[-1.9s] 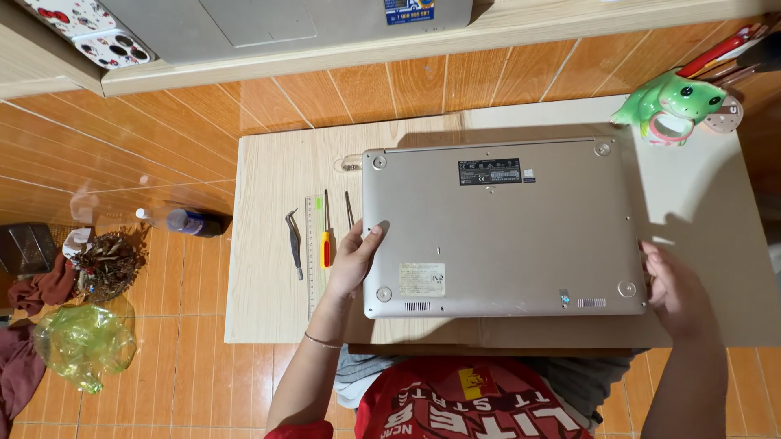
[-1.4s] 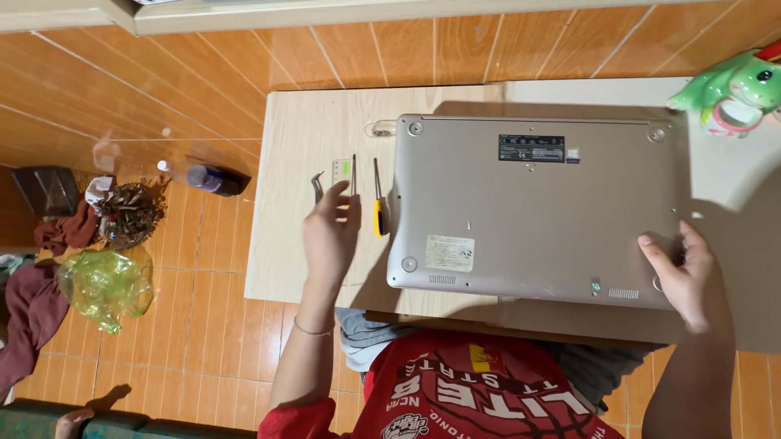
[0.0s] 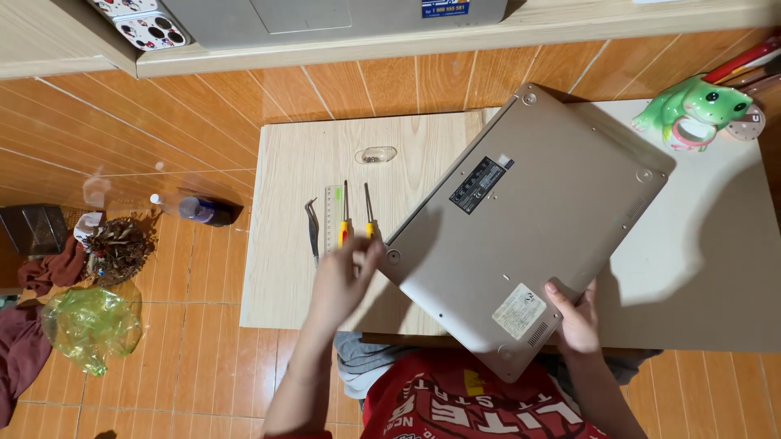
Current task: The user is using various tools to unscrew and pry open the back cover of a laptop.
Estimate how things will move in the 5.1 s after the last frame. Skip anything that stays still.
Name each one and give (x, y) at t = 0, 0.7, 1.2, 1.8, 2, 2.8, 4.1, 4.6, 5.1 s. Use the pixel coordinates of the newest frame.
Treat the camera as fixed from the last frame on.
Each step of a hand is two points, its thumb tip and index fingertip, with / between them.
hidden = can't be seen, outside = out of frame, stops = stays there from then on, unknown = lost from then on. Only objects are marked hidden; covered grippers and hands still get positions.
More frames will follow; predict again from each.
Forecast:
silver laptop: (527, 226) (522, 237) (489, 232) (507, 207) (508, 203) (517, 203) (512, 213) (508, 207) (507, 206)
round teal tin: hidden hidden hidden hidden hidden hidden (383, 209) (378, 217) (319, 147)
left hand: (380, 249)/(377, 250) (420, 269)/(399, 252) (420, 291)/(406, 274) (440, 264)/(428, 241) (441, 261)/(427, 240) (464, 272)/(457, 226) (401, 231)/(365, 196) (404, 253)/(403, 221) (327, 166)/(330, 155)
right hand: (552, 287)/(570, 261) (560, 303)/(575, 262) (552, 266)/(556, 223) (580, 228)/(577, 216) (578, 224)/(575, 196) (578, 220)/(578, 202) (573, 223)/(572, 207) (561, 219)/(567, 211) (543, 226)/(592, 189)

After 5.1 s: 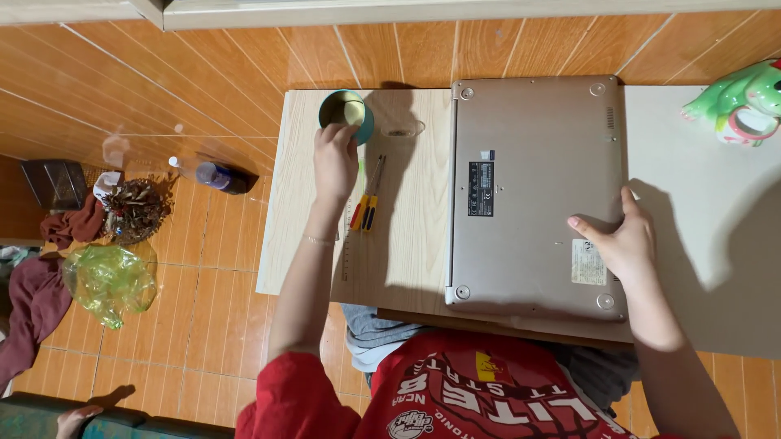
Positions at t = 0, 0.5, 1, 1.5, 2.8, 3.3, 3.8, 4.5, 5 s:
yellow and black screwdriver: (373, 198) (373, 198) (374, 186) (373, 223) (405, 275) (404, 273) (401, 277) stops
left hand: (352, 140)/(357, 128) (369, 200)/(366, 186) (376, 221)/(372, 201) (385, 237)/(389, 219) (397, 309)/(399, 309) (393, 303)/(394, 300) (394, 302)/(403, 293) (403, 304)/(389, 308) (395, 311)/(402, 294)
right hand: (570, 222)/(628, 189) (564, 236)/(610, 211) (454, 321)/(467, 274) (457, 313)/(469, 268) (445, 312)/(444, 272) (445, 311)/(446, 274) (446, 313)/(445, 271) (455, 327)/(443, 279) (585, 233)/(615, 203)

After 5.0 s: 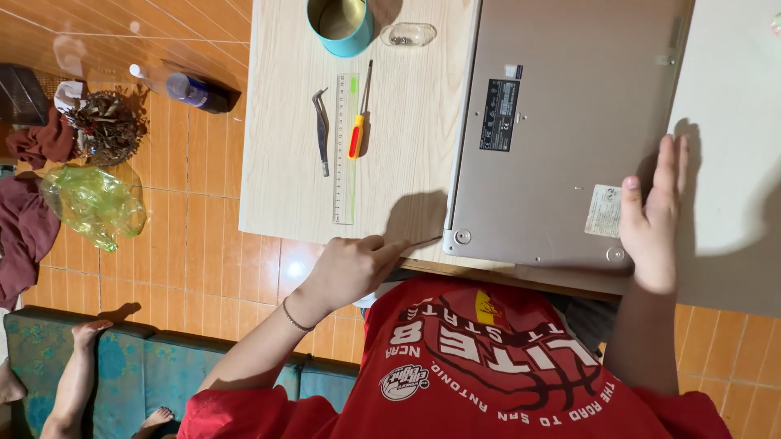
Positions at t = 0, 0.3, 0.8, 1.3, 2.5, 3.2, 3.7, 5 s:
yellow and black screwdriver: (405, 248) (408, 247) (418, 250) (426, 256) (420, 253) (404, 230) (413, 251) (408, 246)
left hand: (398, 259)/(406, 241) (399, 258)/(406, 241) (402, 257)/(408, 254) (405, 278)/(425, 252) (409, 271)/(415, 250) (388, 236)/(410, 231) (409, 261)/(417, 242) (406, 252)/(413, 239)
right hand: (630, 175)/(675, 136) (630, 173)/(651, 136) (646, 180)/(652, 136) (648, 182)/(651, 137) (654, 175)/(648, 133) (650, 173)/(648, 132) (655, 172)/(647, 133) (668, 171)/(648, 135)

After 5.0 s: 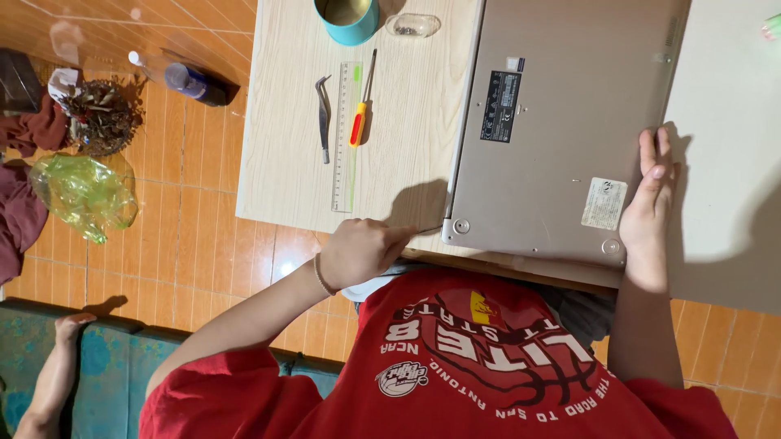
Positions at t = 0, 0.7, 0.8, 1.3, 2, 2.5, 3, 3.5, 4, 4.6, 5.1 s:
yellow and black screwdriver: (408, 235) (412, 248) (413, 248) (412, 248) (416, 254) (414, 255) (419, 255) (416, 255) (414, 250) (413, 245) (410, 242)
left hand: (406, 241)/(412, 229) (395, 266)/(409, 245) (394, 264)/(409, 244) (395, 265)/(410, 250) (397, 271)/(410, 251) (398, 270)/(410, 251) (404, 277)/(418, 252) (401, 275)/(411, 252) (401, 272)/(409, 247) (398, 269)/(413, 237) (393, 255)/(409, 234)
right hand: (660, 165)/(642, 132) (653, 162)/(643, 134) (653, 162)/(643, 134) (649, 163)/(641, 132) (657, 164)/(642, 133) (657, 164)/(642, 133) (647, 166)/(641, 134) (646, 165)/(639, 131) (496, 224)/(497, 188) (459, 247)/(447, 209) (450, 248)/(450, 210)

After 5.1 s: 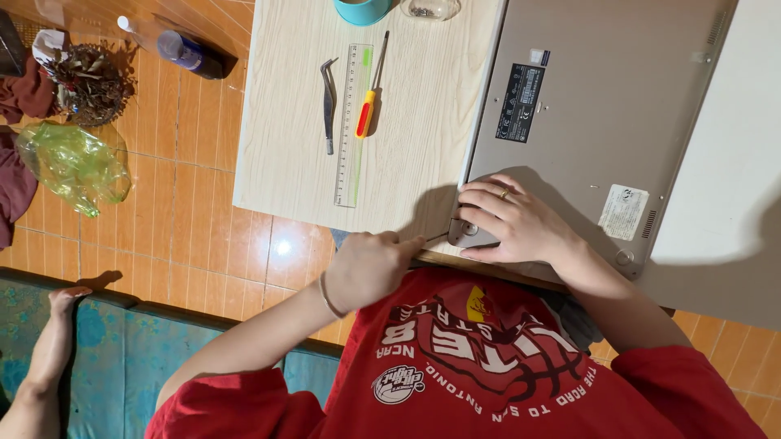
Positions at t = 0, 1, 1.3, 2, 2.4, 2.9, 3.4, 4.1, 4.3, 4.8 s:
yellow and black screwdriver: (420, 245) (421, 248) (428, 256) (425, 260) (429, 261) (432, 261) (430, 262) (427, 257) stops
left hand: (401, 258)/(419, 237) (404, 265)/(420, 242) (412, 271)/(428, 253) (410, 279)/(421, 257) (413, 290)/(425, 261) (414, 289)/(428, 256) (413, 288)/(425, 259) stops
right hand: (461, 253)/(465, 213) (459, 247)/(458, 217) (460, 258)/(453, 218) (465, 260)/(444, 222) (470, 260)/(445, 224) (477, 243)/(443, 219) (468, 253)/(449, 224) (459, 250)/(461, 228) (458, 249)/(459, 224) (464, 250)/(454, 217)

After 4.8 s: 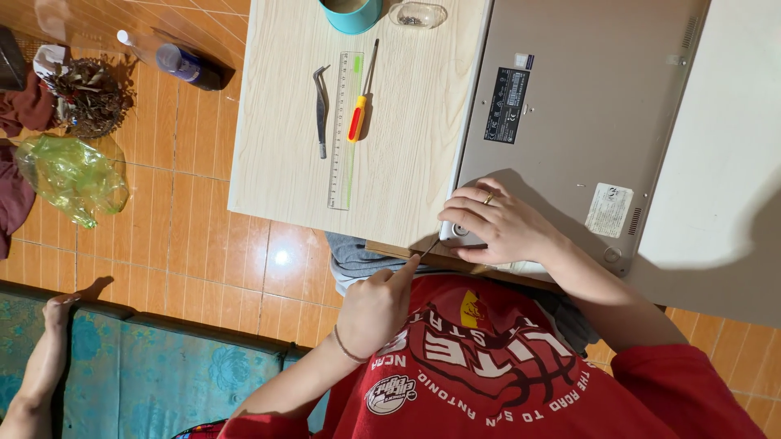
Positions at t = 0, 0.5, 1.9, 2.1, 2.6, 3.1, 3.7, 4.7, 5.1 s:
left hand: (404, 285)/(416, 255) (402, 277)/(420, 247) (407, 274)/(423, 250) (413, 276)/(426, 252) (395, 263)/(422, 245) (415, 261)/(436, 246) (400, 257)/(424, 246) (414, 293)/(425, 264) (421, 287)/(431, 257)
right hand: (457, 251)/(446, 218) (456, 265)/(445, 212) (612, 213)/(658, 159) (615, 210)/(656, 161) (626, 211)/(653, 163) (627, 207)/(649, 166) (600, 205)/(646, 167) (587, 202)/(633, 171) (587, 204)/(634, 171)

